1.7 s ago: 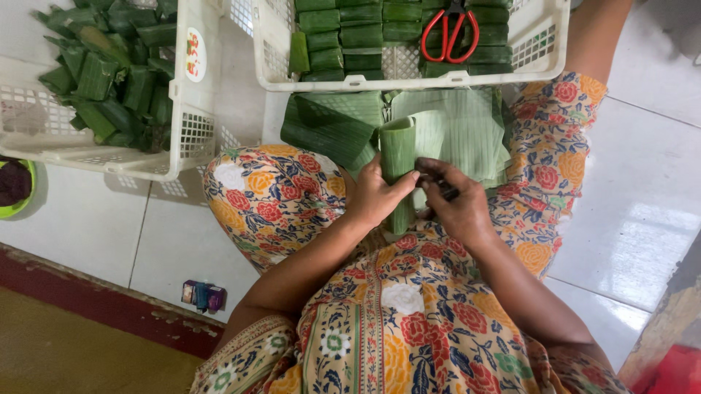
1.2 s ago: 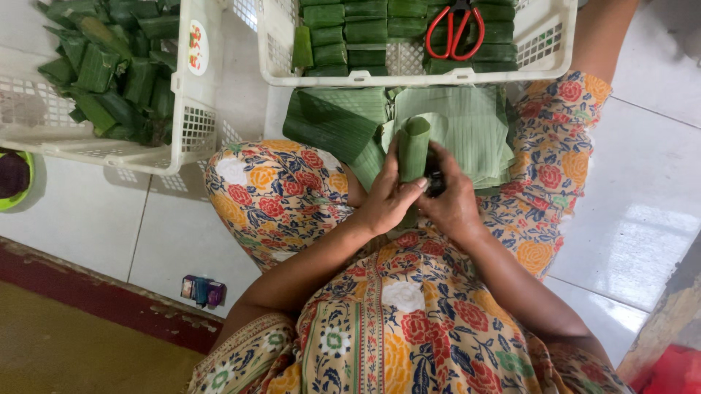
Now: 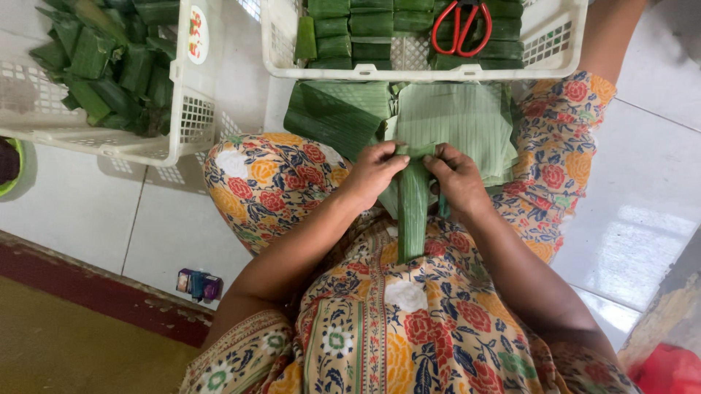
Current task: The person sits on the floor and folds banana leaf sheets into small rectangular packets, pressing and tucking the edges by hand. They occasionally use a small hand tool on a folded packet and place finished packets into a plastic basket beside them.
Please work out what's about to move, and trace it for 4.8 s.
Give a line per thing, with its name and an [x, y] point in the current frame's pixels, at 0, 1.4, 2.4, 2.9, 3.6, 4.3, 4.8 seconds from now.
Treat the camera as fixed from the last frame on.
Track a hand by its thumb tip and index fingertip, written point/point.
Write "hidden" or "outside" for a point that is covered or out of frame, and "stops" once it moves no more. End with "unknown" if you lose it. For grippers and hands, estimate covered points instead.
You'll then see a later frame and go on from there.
rolled banana leaf packet: [413, 206] [416, 216] [380, 228] [377, 231] [417, 156] [422, 202] [410, 221]
small teal stapler: [442, 201] [458, 182] [433, 206] [422, 209] [468, 193] [464, 182] [447, 212]
left hand: [411, 158]/[415, 159] [428, 172]/[421, 172] [417, 190]/[411, 188] [411, 195]/[409, 195] [389, 152]/[419, 134] [421, 180]/[421, 174] [410, 195]/[414, 190]
right hand: [426, 158]/[424, 160] [438, 172]/[441, 165] [414, 221]/[426, 184] [410, 220]/[424, 198] [445, 196]/[452, 167] [437, 184]/[443, 173] [429, 206]/[432, 189]

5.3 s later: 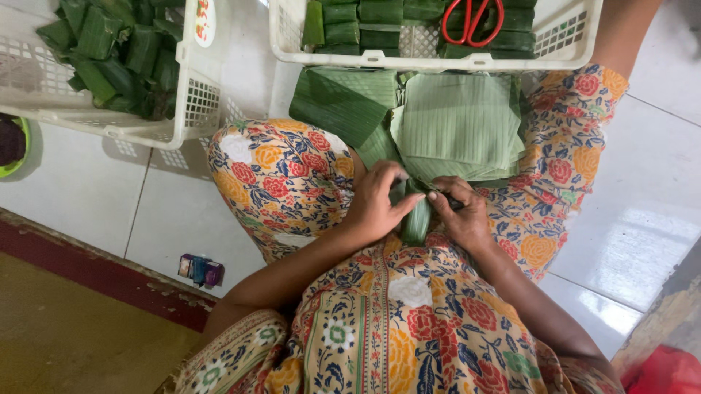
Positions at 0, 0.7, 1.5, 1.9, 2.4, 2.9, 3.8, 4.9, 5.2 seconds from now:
rolled banana leaf packet: [415, 217] [418, 210] [398, 208] [398, 212] [343, 158] [70, 93] stops
small teal stapler: [453, 201] [457, 186] [430, 203] [422, 203] [436, 164] [444, 168] [458, 174] hidden hidden
dark green banana leaf strip: [336, 106] [336, 106] [336, 106] [336, 106] [336, 106] [339, 109] [426, 127] [416, 147] [412, 145]
left hand: [421, 196]/[405, 176] [422, 176]/[422, 178] [413, 180]/[411, 179] [419, 189]/[414, 185] [331, 125]/[342, 129] [260, 110]/[269, 94] [432, 112]/[433, 104] [421, 148]/[423, 140] [415, 145]/[418, 131]
right hand: [432, 195]/[433, 185] [434, 179]/[436, 178] [414, 215]/[423, 174] [414, 211]/[429, 192] [420, 163]/[421, 144] [366, 120]/[377, 105] [439, 171]/[448, 142] [422, 25]/[416, 19] [417, 54]/[420, 20]

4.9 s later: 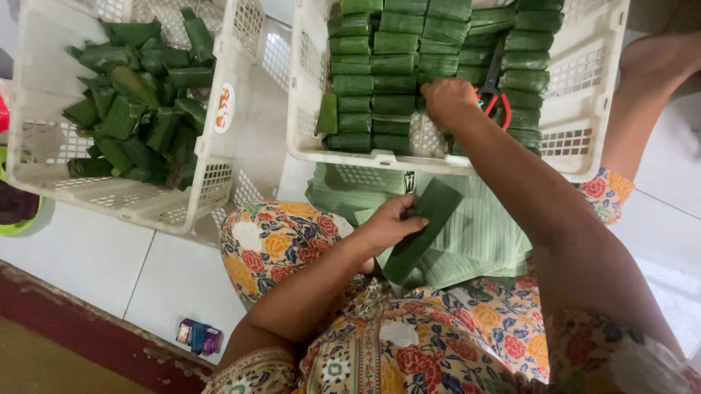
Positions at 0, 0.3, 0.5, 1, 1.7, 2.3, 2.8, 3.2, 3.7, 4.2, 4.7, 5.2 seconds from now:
small teal stapler: hidden hidden hidden hidden hidden hidden [465, 235] [460, 225] [476, 218] [465, 234] [477, 231] [465, 255]
dark green banana leaf strip: [423, 230] [419, 225] [412, 215] [418, 216] [427, 218] [435, 207] [434, 219] [434, 224] [451, 230] [442, 246] [456, 227] hidden
small banana leaf roll: [437, 79] [437, 83] [433, 98] [425, 218] [429, 202] [433, 207] [433, 215] [433, 220] [451, 225] [440, 239] [453, 220] hidden
pale banana leaf sheet: [478, 219] [478, 219] [478, 219] [478, 219] [478, 219] [478, 219] [478, 219] [478, 219] [478, 219] [466, 249] [485, 289] [466, 312]
left hand: [427, 222]/[429, 212] [422, 216]/[424, 201] [416, 204]/[420, 190] [421, 197]/[428, 183] [425, 194]/[428, 181] [428, 205]/[434, 203] [432, 213]/[441, 207] [443, 226]/[431, 218] [417, 200]/[407, 184] [417, 213]/[408, 197] [426, 213]/[436, 208] [442, 245]/[443, 227]
right hand: [430, 101]/[425, 93] [425, 126]/[428, 94] [430, 116]/[437, 84] [433, 235]/[428, 202] [446, 252]/[443, 241] [429, 242]/[435, 229] [446, 222]/[450, 204] [443, 236]/[451, 210] [455, 225]/[464, 213] [443, 240]/[450, 227] [455, 222]/[467, 215] [448, 239]/[446, 228]

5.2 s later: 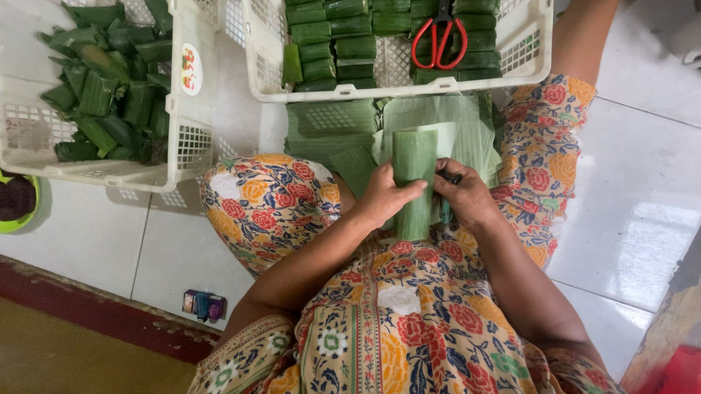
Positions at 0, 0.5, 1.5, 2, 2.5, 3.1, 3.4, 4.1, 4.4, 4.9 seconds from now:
small teal stapler: [447, 192] [427, 192] [438, 208] [434, 216] [448, 189] [446, 192] [455, 185] [431, 214] [424, 217] [429, 208]
pale banana leaf sheet: [414, 181] [394, 170] [377, 213] [363, 218] [379, 220] [381, 223] [382, 220] [344, 240] [343, 244] [355, 238]
left hand: [424, 184]/[423, 167] [419, 179]/[409, 149] [405, 170]/[407, 163] [399, 180]/[399, 175] [404, 175]/[406, 175] [416, 188]/[411, 182] [408, 167]/[421, 177] [406, 196]/[405, 198] [412, 205]/[404, 198] [401, 191]/[406, 198]
right hand: [429, 178]/[426, 169] [408, 194]/[415, 162] [416, 171]/[414, 166] [423, 182]/[421, 174] [421, 183]/[423, 177] [426, 186]/[432, 177] [430, 174]/[434, 173] [411, 228]/[425, 189] [410, 231]/[422, 199] [421, 213]/[419, 184]

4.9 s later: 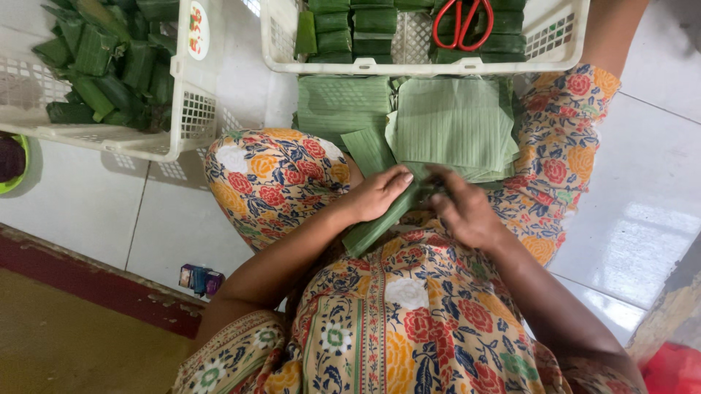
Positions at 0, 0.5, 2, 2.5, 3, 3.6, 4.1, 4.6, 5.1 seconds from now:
small teal stapler: [438, 195] [479, 185] [444, 206] [448, 202] [464, 183] [433, 200] [421, 203] [406, 184] [413, 154]
pale banana leaf sheet: [383, 219] [417, 159] [414, 221] [415, 224] [413, 197] [400, 210] [395, 215] [115, 76] [68, 95]
green banana leaf strip: [371, 153] [371, 153] [371, 153] [371, 153] [371, 153] [371, 153] [371, 153] [371, 153] [388, 140]
left hand: [409, 176]/[413, 184] [374, 133]/[417, 130] [417, 195]/[402, 181] [422, 201]/[413, 194] [408, 162]/[419, 171] [418, 182]/[413, 179] [418, 191]/[409, 191] [125, 110]/[160, 82] [398, 144]/[372, 135]
right hand: [430, 200]/[429, 170] [455, 185]/[463, 158] [421, 203]/[424, 191] [429, 197]/[433, 189] [443, 172]/[443, 171] [415, 214]/[427, 176] [411, 213]/[423, 193] [393, 186]/[400, 176] [399, 160]/[401, 138]

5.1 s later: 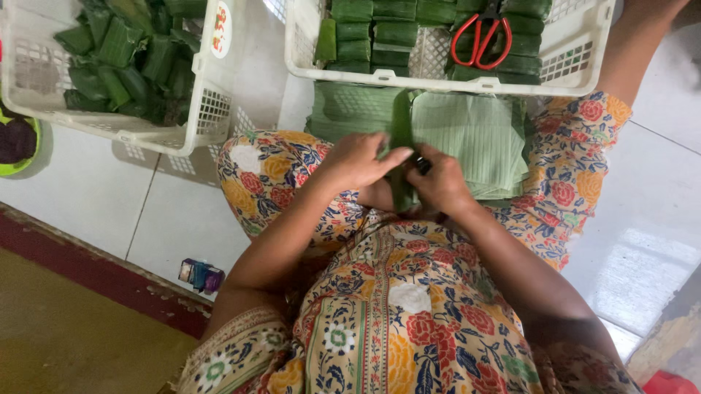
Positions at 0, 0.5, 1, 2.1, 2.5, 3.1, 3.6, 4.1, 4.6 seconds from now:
small teal stapler: [422, 165] [477, 102] hidden hidden hidden hidden [472, 162] [476, 165] [465, 163]
green banana leaf strip: [402, 151] [380, 88] [369, 76] [407, 124] [416, 124] [444, 122] [440, 137] [443, 153] [441, 165]
small banana leaf roll: [394, 34] [394, 34] [394, 39] [423, 107] [424, 112] [441, 129] [441, 138] [443, 154] [440, 165]
left hand: [408, 154]/[383, 144] [387, 59]/[381, 45] [382, 76]/[380, 64] [407, 90]/[414, 85] [422, 99]/[426, 97] [443, 131]/[443, 129] [434, 122]/[439, 121] [450, 165]/[432, 146] [417, 141]/[400, 135]
right hand: [408, 170]/[410, 149] [459, 95]/[460, 87] [395, 51]/[399, 32] [434, 130]/[430, 92] [449, 130]/[442, 114] [455, 140]/[476, 122] [446, 152]/[463, 130] [456, 177]/[464, 154] [444, 170]/[450, 159]

